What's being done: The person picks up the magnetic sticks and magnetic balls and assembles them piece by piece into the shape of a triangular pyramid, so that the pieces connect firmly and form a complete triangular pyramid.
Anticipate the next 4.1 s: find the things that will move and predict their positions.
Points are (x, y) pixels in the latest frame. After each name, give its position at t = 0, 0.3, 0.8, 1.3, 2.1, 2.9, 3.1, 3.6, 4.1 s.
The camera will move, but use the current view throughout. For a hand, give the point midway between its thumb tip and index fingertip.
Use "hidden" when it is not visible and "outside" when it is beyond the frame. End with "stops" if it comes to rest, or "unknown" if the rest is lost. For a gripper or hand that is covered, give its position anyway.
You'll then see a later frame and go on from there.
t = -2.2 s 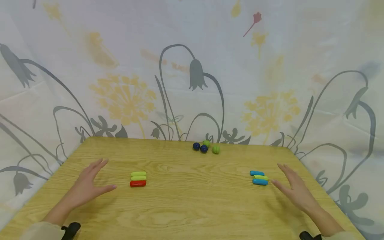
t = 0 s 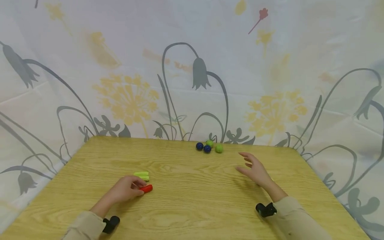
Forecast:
red magnetic stick: (146, 189) (152, 189) (166, 191) (177, 195) (183, 196) (190, 192) (192, 192) (193, 198) (192, 202)
green magnetic ball: (219, 149) (219, 149) (219, 149) (218, 149) (216, 163) (206, 185) (204, 187) (201, 190) (200, 190)
left hand: (148, 189) (154, 189) (168, 192) (179, 194) (185, 196) (191, 191) (193, 192) (196, 196) (199, 189)
right hand: (238, 159) (234, 155) (225, 150) (220, 148) (217, 162) (207, 183) (205, 186) (203, 189) (218, 182)

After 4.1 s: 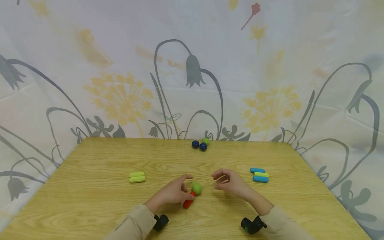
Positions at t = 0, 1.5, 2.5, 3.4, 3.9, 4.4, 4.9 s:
light blue magnetic stick: (260, 179) (259, 178) (247, 186) (225, 188) (216, 191) (205, 193) (206, 194)
right hand: (214, 180) (257, 176) (247, 185) (225, 187) (215, 188) (205, 191) (210, 178)

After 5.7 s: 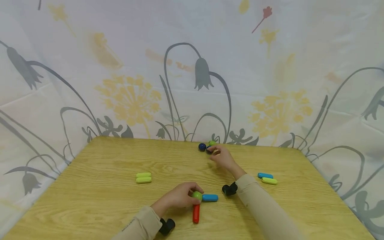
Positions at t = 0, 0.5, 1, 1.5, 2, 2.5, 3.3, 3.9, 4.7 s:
dark blue magnetic ball: (209, 150) (211, 154) (215, 169) (219, 182) (223, 196) (223, 202) (223, 201) (223, 198) (223, 196)
yellow-green magnetic stick: (269, 181) (269, 181) (269, 181) (269, 181) (269, 181) (269, 181) (269, 181) (269, 181) (256, 193)
right hand: (210, 153) (211, 154) (214, 169) (218, 182) (222, 197) (223, 201) (252, 193) (270, 183) (255, 192)

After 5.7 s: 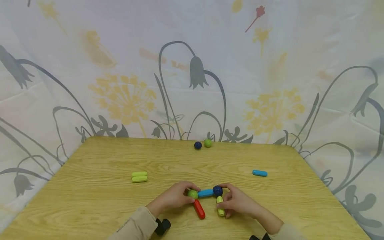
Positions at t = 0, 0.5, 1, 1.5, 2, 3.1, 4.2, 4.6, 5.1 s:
yellow-green magnetic stick: (220, 206) (217, 205) (216, 206) (216, 206) (216, 206) (215, 206) (217, 199) (215, 210) (214, 200)
green magnetic ball: (208, 143) (208, 143) (208, 143) (208, 143) (207, 143) (219, 166) (214, 206) (213, 221) (214, 215)
right hand: (218, 194) (216, 193) (225, 184) (216, 167) (209, 147) (219, 167) (213, 206) (213, 222) (214, 215)

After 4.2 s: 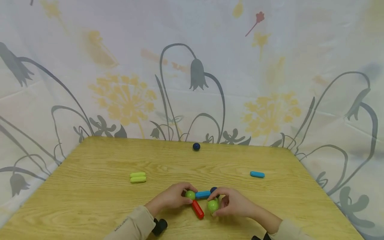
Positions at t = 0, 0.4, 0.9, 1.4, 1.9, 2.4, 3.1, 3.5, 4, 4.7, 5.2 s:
green magnetic ball: (190, 195) (190, 195) (190, 195) (188, 203) (188, 205) stops
light blue magnetic stick: (203, 195) (203, 195) (203, 193) (197, 194) stops
dark blue magnetic ball: (214, 190) (215, 192) (213, 188) (204, 186) (203, 186) (203, 186) (203, 186) (200, 184) stops
yellow-green magnetic stick: (216, 199) (214, 210) (213, 201) (209, 198) (209, 197) (209, 198) (208, 197) (207, 195) stops
green magnetic ball: (213, 206) (213, 221) (213, 215) (215, 212) stops
light blue magnetic stick: (257, 174) (257, 174) (257, 174) (257, 174) (258, 175) (256, 176) (239, 187) (225, 194) (215, 197) stops
yellow-green magnetic stick: (138, 179) (138, 179) (138, 179) (138, 179) (138, 179) (138, 179) (138, 179) (138, 179) (138, 179) (142, 180) (137, 187)
left hand: (197, 196) (197, 196) (197, 196) (193, 203) (191, 205) (192, 205) (192, 206) (191, 205) (191, 205) (154, 180) (144, 187)
right hand: (212, 206) (212, 222) (213, 215) (225, 195) (252, 173) (255, 176) (236, 185) (224, 191) (214, 195) (210, 203) (211, 203)

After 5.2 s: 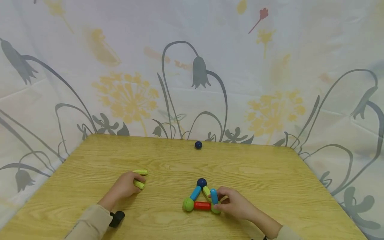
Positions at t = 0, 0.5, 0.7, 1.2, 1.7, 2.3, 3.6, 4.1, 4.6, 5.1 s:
red magnetic stick: (202, 206) (202, 206) (202, 206) (202, 206) (202, 206) (202, 206) (211, 205) (205, 197) stops
green magnetic ball: (188, 205) (188, 205) (188, 205) (188, 205) (188, 205) (188, 205) (218, 223) (217, 209) stops
light blue magnetic stick: (196, 193) (196, 193) (196, 193) (196, 193) (196, 193) (196, 193) (204, 217) (203, 211) stops
dark blue magnetic ball: (202, 183) (202, 183) (202, 183) (202, 183) (202, 183) (202, 183) (188, 215) (190, 217) (188, 213) (188, 213)
yellow-green magnetic stick: (207, 193) (207, 193) (207, 193) (207, 193) (207, 193) (207, 193) (199, 201) (195, 193) hidden hidden
green magnetic ball: (215, 209) (215, 209) (215, 209) (215, 209) (215, 209) (215, 209) (203, 192) (195, 187) stops
light blue magnetic stick: (214, 197) (214, 196) (214, 197) (214, 196) (214, 196) (214, 196) (207, 191) (200, 185) stops
yellow-green magnetic stick: (139, 185) (160, 185) (168, 187) (187, 191) (193, 194) (193, 194) (217, 211) (214, 200) stops
yellow-green magnetic stick: (140, 172) (140, 172) (140, 172) (140, 172) (140, 172) (140, 172) (192, 203) (198, 203) (197, 199) (195, 198)
dark blue magnetic ball: (198, 145) (198, 145) (198, 145) (198, 145) (198, 145) (198, 145) (198, 145) (198, 145) (198, 145) (194, 153)
left hand: (146, 185) (165, 185) (173, 187) (192, 190) (196, 190) (148, 172) (194, 202) (202, 203) (201, 199) (199, 199)
right hand: (212, 201) (212, 201) (212, 202) (212, 202) (212, 202) (212, 201) (208, 190) (201, 184) (204, 153) (199, 153)

